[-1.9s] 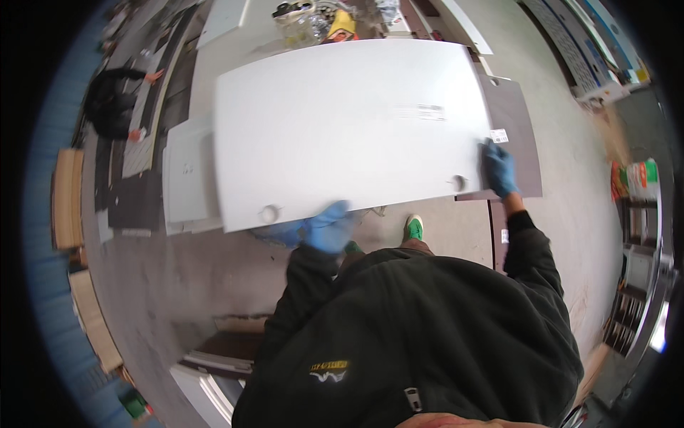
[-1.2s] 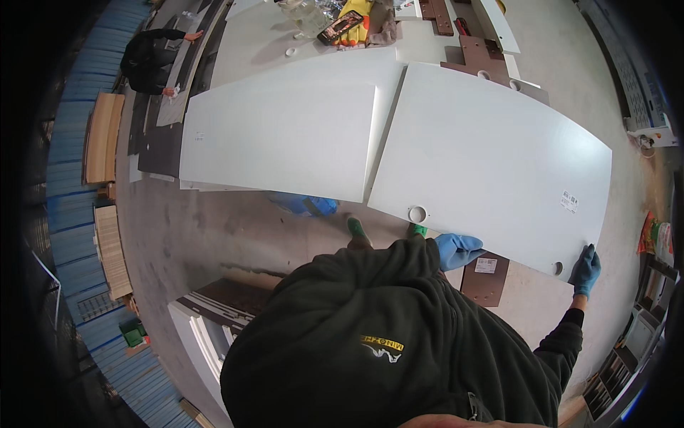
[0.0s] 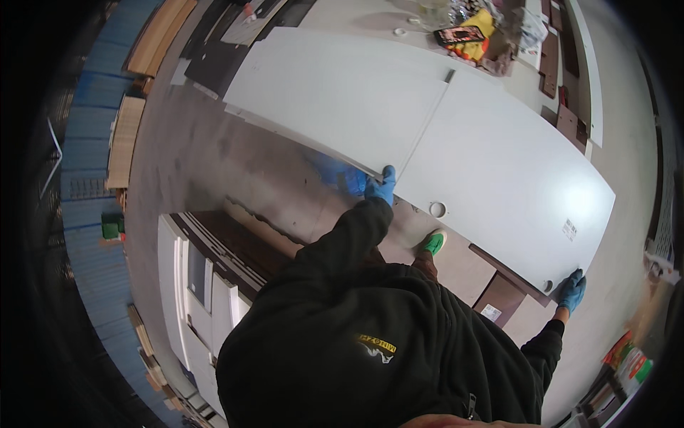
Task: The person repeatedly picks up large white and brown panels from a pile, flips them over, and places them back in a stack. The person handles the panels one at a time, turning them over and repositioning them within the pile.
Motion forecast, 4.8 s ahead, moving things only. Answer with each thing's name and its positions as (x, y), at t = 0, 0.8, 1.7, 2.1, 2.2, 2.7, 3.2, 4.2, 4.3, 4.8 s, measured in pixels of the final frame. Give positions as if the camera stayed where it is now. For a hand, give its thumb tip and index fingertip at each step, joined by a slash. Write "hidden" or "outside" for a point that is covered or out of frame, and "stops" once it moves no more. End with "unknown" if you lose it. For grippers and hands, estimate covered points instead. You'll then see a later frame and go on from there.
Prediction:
short white door panel: (513, 184) (485, 146) hidden hidden hidden hidden hidden hidden hidden hidden
narrow white strip with holes: hidden (232, 323) (236, 329) (210, 301) (203, 285) (202, 278) (204, 283) stops
left hand: (391, 169)/(378, 169) (299, 238)/(304, 241) (244, 310)/(251, 311) (224, 286)/(226, 288) (216, 274)/(217, 275) (213, 267)/(216, 269) (211, 277)/(219, 283) (158, 221)/(161, 220) (153, 235)/(153, 232) (167, 259)/(172, 255)
right hand: (580, 266)/(583, 274) (436, 186)/(450, 150) (275, 234)/(268, 222) (256, 189)/(254, 182) (242, 169)/(243, 165) (189, 173)/(190, 171) (189, 146)/(194, 140) (159, 198)/(162, 198) (156, 204)/(159, 202) (158, 250)/(161, 250)

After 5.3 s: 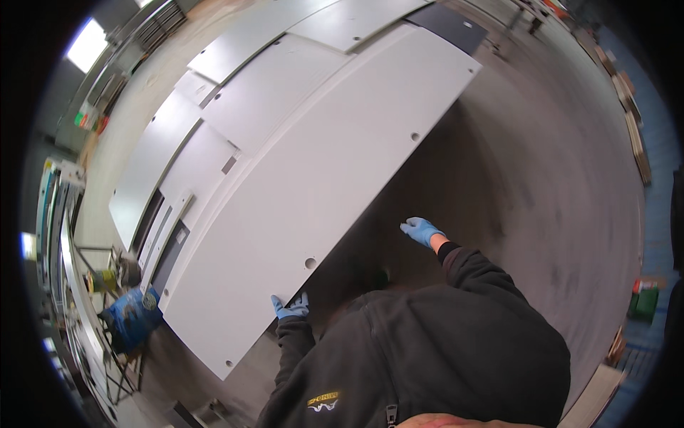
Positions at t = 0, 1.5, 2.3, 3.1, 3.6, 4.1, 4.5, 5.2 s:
long white door panel: (315, 182) (318, 207) (284, 222) (292, 392) outside outside outside (106, 365)
left hand: (270, 294)/(282, 287) (349, 296)/(342, 301) (305, 317)/(303, 303) outside/(314, 424) outside outside outside (139, 408)/(139, 399)
right hand: (402, 223)/(407, 220) (337, 100)/(336, 93) (308, 77)/(329, 69) (235, 280)/(258, 248) (183, 368)/(192, 346) (161, 404)/(166, 388) (130, 375)/(135, 362) (75, 306)/(79, 296)

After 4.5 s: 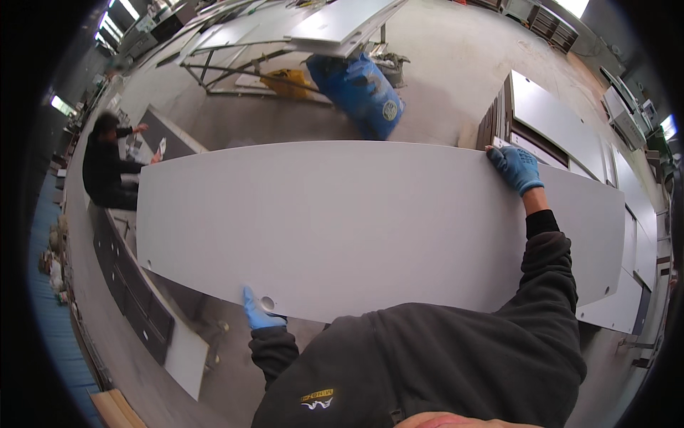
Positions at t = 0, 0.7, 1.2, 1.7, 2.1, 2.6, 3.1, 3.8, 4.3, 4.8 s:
long white door panel: (374, 225) (376, 54) (389, 20) (394, 9) (388, 2) (385, 3) (371, 9) (363, 0) stops
left hand: (245, 287)/(258, 274) (285, 109)/(299, 108) (331, 53)/(338, 55) (364, 37)/(366, 41) (365, 28)/(368, 35) (372, 23)/(373, 30) (372, 20)/(376, 27) (391, 4)/(397, 4) (432, 78)/(430, 79) (503, 150)/(510, 148)
right hand: (488, 147)/(503, 163) (451, 17)/(466, 30) (441, 0)/(452, 8) outside outside outside outside outside (391, 41)/(379, 40) (399, 109)/(393, 119)

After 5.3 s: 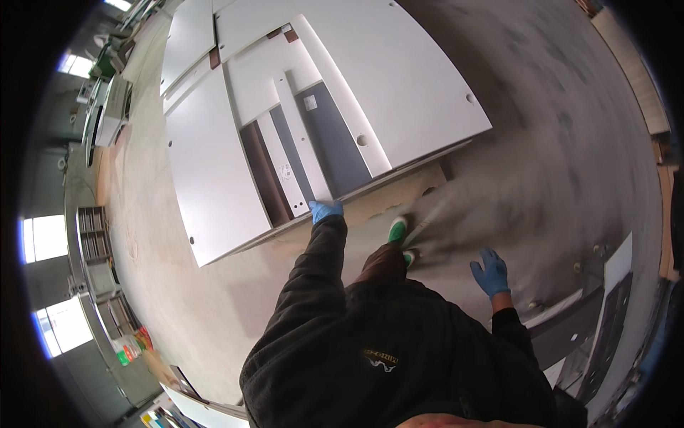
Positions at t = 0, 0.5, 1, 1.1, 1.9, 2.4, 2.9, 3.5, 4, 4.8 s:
narrow white strip with holes: (301, 139) (316, 122) (368, 80) (369, 80) (369, 85) (369, 85) (373, 74) (373, 74) (413, 70) (435, 60)
pair of long white panels: (363, 59) (363, 59) (363, 59) (363, 59) (379, 14) (376, 17) (363, 14) (363, 16) (384, 12) (392, 10)
left hand: (339, 202)/(313, 203) (366, 188)/(354, 189) (420, 135)/(395, 142) (420, 134)/(393, 140) (409, 168)/(412, 199) (462, 149)/(465, 160) (463, 120)/(462, 112) (440, 97)/(436, 94) (467, 94)/(459, 90) (460, 61)/(462, 73)
right hand: (475, 263)/(482, 252) (488, 198)/(490, 187) (498, 124)/(496, 119) (489, 118)/(487, 116) (442, 80)/(449, 88) (411, 51)/(417, 59) (384, 19)/(389, 28) (389, 19)/(391, 25) (412, 21)/(416, 27) outside

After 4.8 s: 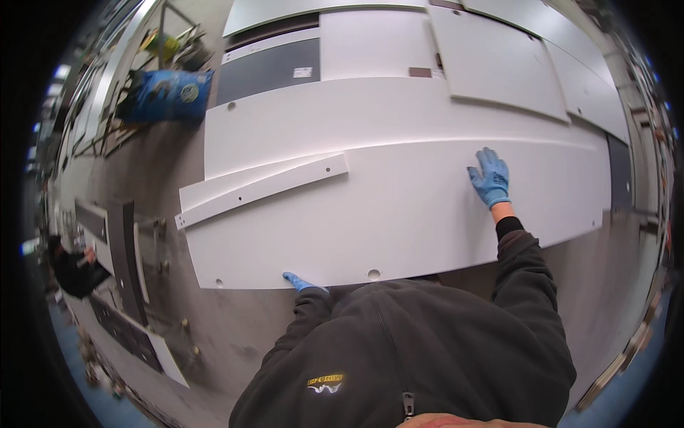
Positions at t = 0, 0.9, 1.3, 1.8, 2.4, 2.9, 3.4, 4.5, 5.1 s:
narrow white strip with holes: (246, 197) (242, 198) (184, 204) (104, 288) (80, 227) (65, 199) (64, 161) (81, 88) (91, 85)
pair of long white panels: (395, 209) (391, 206) (350, 200) (211, 302) (138, 253) (103, 220) (92, 180) (113, 45) (127, 19)
left hand: (317, 266)/(309, 262) (315, 269)/(329, 258) (280, 275)/(292, 262) (175, 323)/(181, 311) (126, 278)/(131, 271) (99, 242)/(104, 235) (90, 202)/(95, 197) (100, 106)/(107, 102) (113, 72)/(120, 69)
right hand: (471, 167)/(479, 155) (472, 141)/(490, 144) (461, 119)/(480, 124) (349, 162)/(395, 160) (214, 164)/(249, 170) (151, 146)/(178, 147) (134, 114)/(154, 116) outside outside

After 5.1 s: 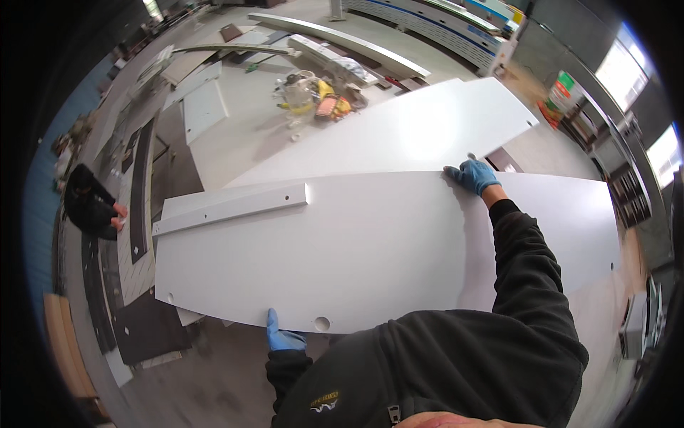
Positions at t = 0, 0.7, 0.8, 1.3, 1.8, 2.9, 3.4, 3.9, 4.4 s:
narrow white strip with holes: (214, 214) (211, 230) (211, 230) (213, 241) (203, 227) (203, 227) hidden hidden hidden
pair of long white panels: (385, 246) (364, 180) (362, 170) (343, 169) (321, 187) (321, 187) (321, 187) hidden hidden
left hand: (268, 311)/(282, 301) (289, 279)/(298, 273) (296, 272)/(305, 265) (304, 263)/(312, 257) (315, 250)/(322, 262) (369, 397)/(375, 392) (354, 427)/(360, 420) outside outside
right hand: (444, 169)/(465, 178) (384, 119)/(404, 122) (377, 113)/(394, 115) (366, 113)/(381, 111) (364, 85)/(371, 83) (327, 378)/(319, 384) (275, 420)/(271, 420) outside outside

